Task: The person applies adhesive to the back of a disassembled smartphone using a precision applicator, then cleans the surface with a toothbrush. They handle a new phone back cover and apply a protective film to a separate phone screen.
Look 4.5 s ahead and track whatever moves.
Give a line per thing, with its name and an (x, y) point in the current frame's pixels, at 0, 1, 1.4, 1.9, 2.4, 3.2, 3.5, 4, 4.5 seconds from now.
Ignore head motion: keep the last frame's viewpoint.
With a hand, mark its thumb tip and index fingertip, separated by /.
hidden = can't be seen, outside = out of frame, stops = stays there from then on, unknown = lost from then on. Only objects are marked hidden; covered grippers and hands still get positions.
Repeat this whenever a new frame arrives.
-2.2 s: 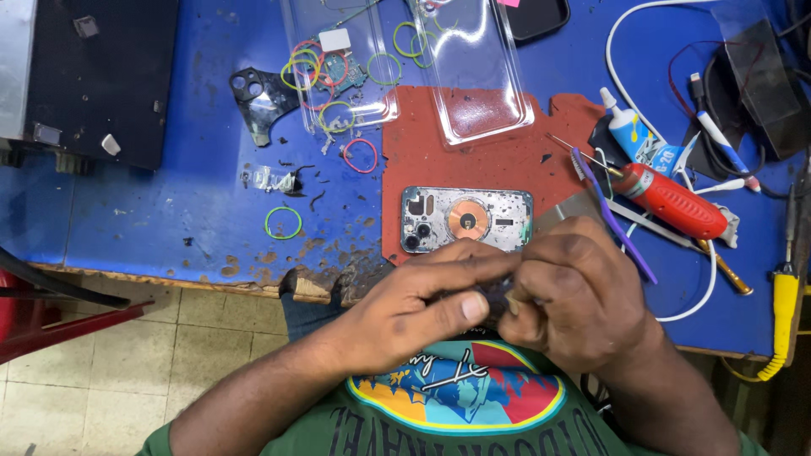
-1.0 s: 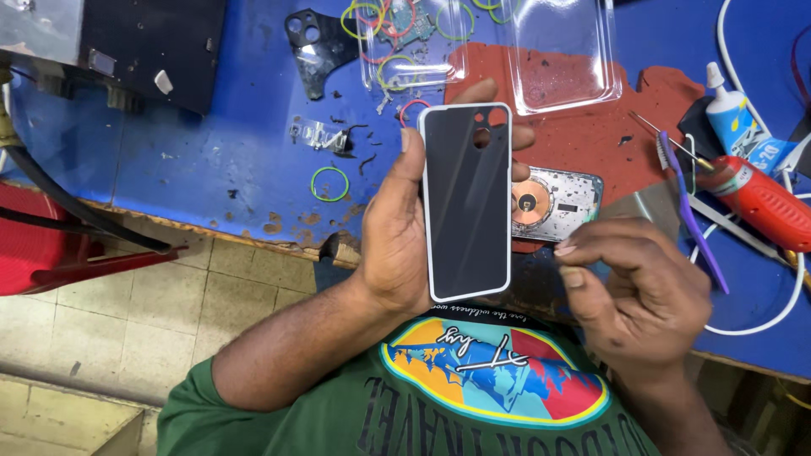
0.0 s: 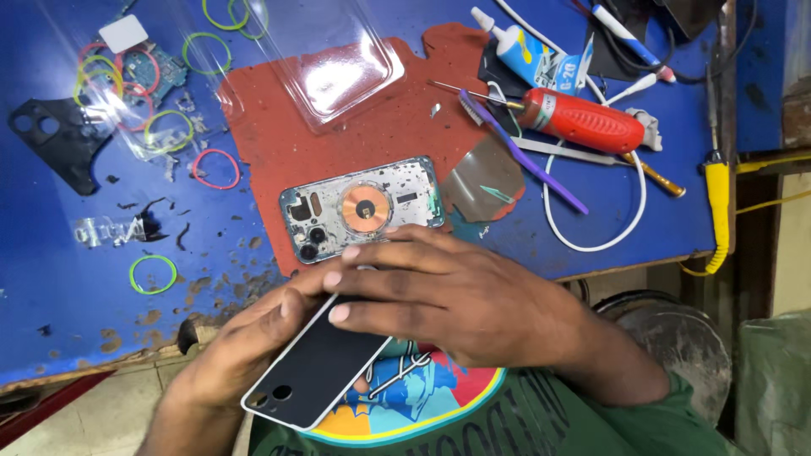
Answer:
black phone back cover with white border: (322, 356) (324, 316) (325, 320) (316, 318) (300, 321) (330, 324) (338, 316) (335, 313) (332, 309)
small metal scalpel blade: (495, 194) (484, 197) (477, 203) (488, 206) (499, 209) (428, 250) (410, 248) (414, 242) (420, 249)
left hand: (286, 296)/(352, 270) (258, 269)/(349, 220) (244, 253)/(350, 223) (234, 263)/(341, 222) (206, 274)/(325, 217) (269, 268)/(368, 231) (271, 272)/(366, 236) (262, 274)/(360, 237) (265, 274)/(356, 241)
right hand: (394, 339)/(344, 313) (499, 202)/(504, 185) (481, 208)/(497, 199) (481, 221)/(493, 200) (520, 209)/(518, 199) (453, 246)/(454, 240) (427, 252)/(419, 232) (429, 242)/(428, 226) (489, 232)/(471, 210)

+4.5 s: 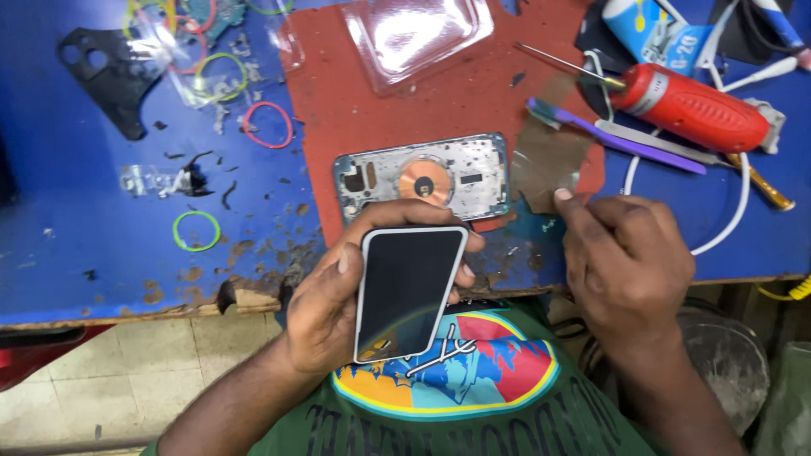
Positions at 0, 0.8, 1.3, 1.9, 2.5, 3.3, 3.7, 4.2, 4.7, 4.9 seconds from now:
small metal scalpel blade: (506, 236) (513, 249) (482, 240) (482, 244) (482, 246) (479, 252) stops
left hand: (344, 246)/(436, 218) (361, 242)/(458, 214) (348, 243)/(450, 217) (350, 243)/(444, 216) (352, 245)/(445, 220) (354, 248)/(447, 224) (356, 250)/(449, 226) stops
right hand: (579, 224)/(566, 197) (534, 251)/(534, 232) (505, 249)/(505, 241) (506, 252)/(505, 239) (506, 257)/(503, 243) (504, 261)/(502, 247) (504, 263)/(499, 249) (506, 263)/(504, 249) (505, 264)/(500, 252) (504, 271)/(497, 257)

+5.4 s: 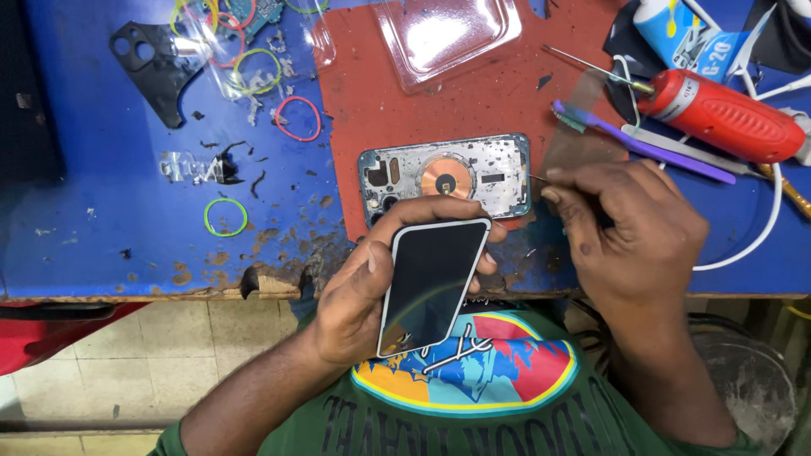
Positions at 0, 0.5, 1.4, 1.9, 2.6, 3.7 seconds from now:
black phone back cover with white border: (431, 286) (432, 291) (432, 295) (428, 287) (446, 278) (352, 221)
small metal scalpel blade: (539, 179) (499, 239) (499, 252) (519, 223) (547, 182) (547, 182)
left hand: (372, 248)/(467, 210) (371, 246)/(468, 214) (378, 242)/(474, 224) (368, 241)/(466, 204) (405, 266)/(483, 213) (246, 174)/(354, 106)
right hand: (555, 186)/(570, 178) (521, 242)/(528, 228) (526, 254)/(519, 243) (550, 183)/(574, 169) (497, 229)/(513, 222) (451, 336)/(448, 318)

